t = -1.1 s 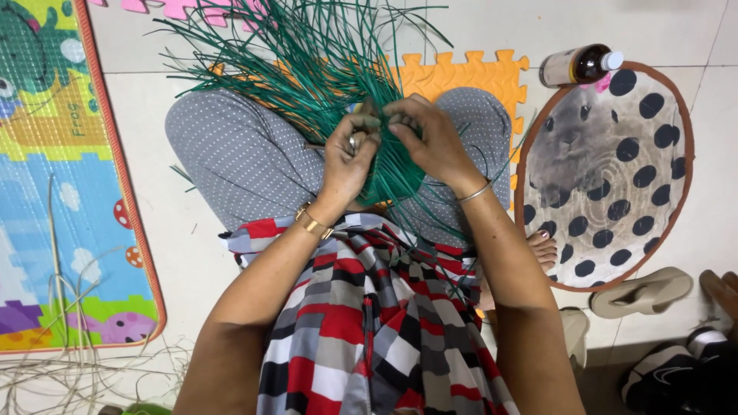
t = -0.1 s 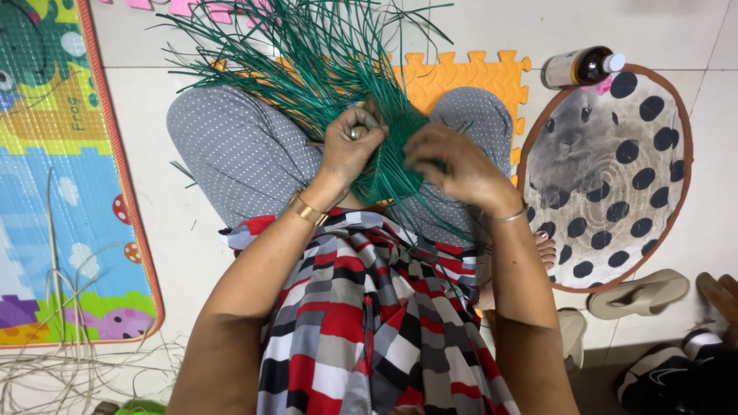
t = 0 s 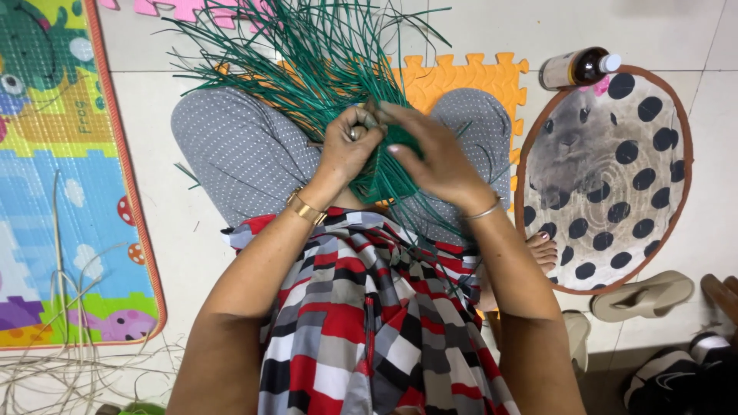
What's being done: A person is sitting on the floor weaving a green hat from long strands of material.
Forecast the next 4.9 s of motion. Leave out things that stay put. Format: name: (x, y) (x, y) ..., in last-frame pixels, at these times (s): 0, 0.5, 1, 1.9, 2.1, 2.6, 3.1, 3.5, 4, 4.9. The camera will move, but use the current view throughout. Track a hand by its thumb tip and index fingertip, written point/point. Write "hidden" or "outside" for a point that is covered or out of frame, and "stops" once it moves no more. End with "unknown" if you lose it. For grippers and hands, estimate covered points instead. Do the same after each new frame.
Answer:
green woven hat with long loose strands: (386, 159) (408, 150) (418, 153) (418, 147) (419, 149) (426, 152) (431, 157) (424, 161) (418, 165) (414, 158)
left hand: (382, 129)/(377, 126) (268, 148)/(265, 144) (138, 168)/(196, 107) (219, 186)/(213, 184) (184, 97)/(194, 100) (421, 126)/(395, 111) (432, 132)/(408, 125) (432, 132)/(418, 116) (434, 122)/(436, 69) (275, 73)/(341, 50)
right hand: (394, 150)/(382, 119) (366, 188)/(377, 150) (369, 190)/(382, 159) (378, 183)/(380, 163) (371, 189)/(373, 170) (430, 158)/(429, 146) (467, 131)/(463, 115) (453, 129)/(456, 105) (444, 135)/(451, 108) (406, 121)/(401, 105)

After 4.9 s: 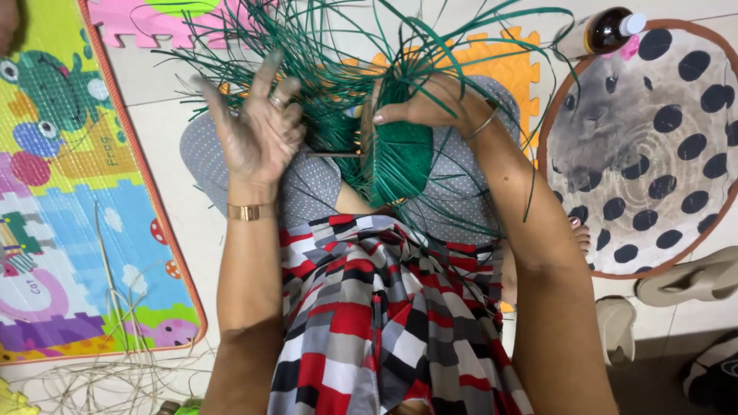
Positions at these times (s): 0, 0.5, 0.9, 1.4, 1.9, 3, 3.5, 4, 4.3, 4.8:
left hand: (231, 98)/(300, 63) (355, 124)/(366, 141) (371, 138)/(366, 140) (372, 132)/(359, 141) (373, 134)/(374, 126) (373, 132)/(367, 131) (381, 131)/(369, 130) stops
right hand: (383, 120)/(378, 104) (382, 126)/(378, 110) (378, 127)/(379, 114) (385, 142)/(385, 134) (376, 118)/(384, 108) (381, 122)/(384, 111) (376, 118)/(389, 118) (396, 131)/(401, 127) (396, 126)/(391, 118) (402, 118)/(392, 106)

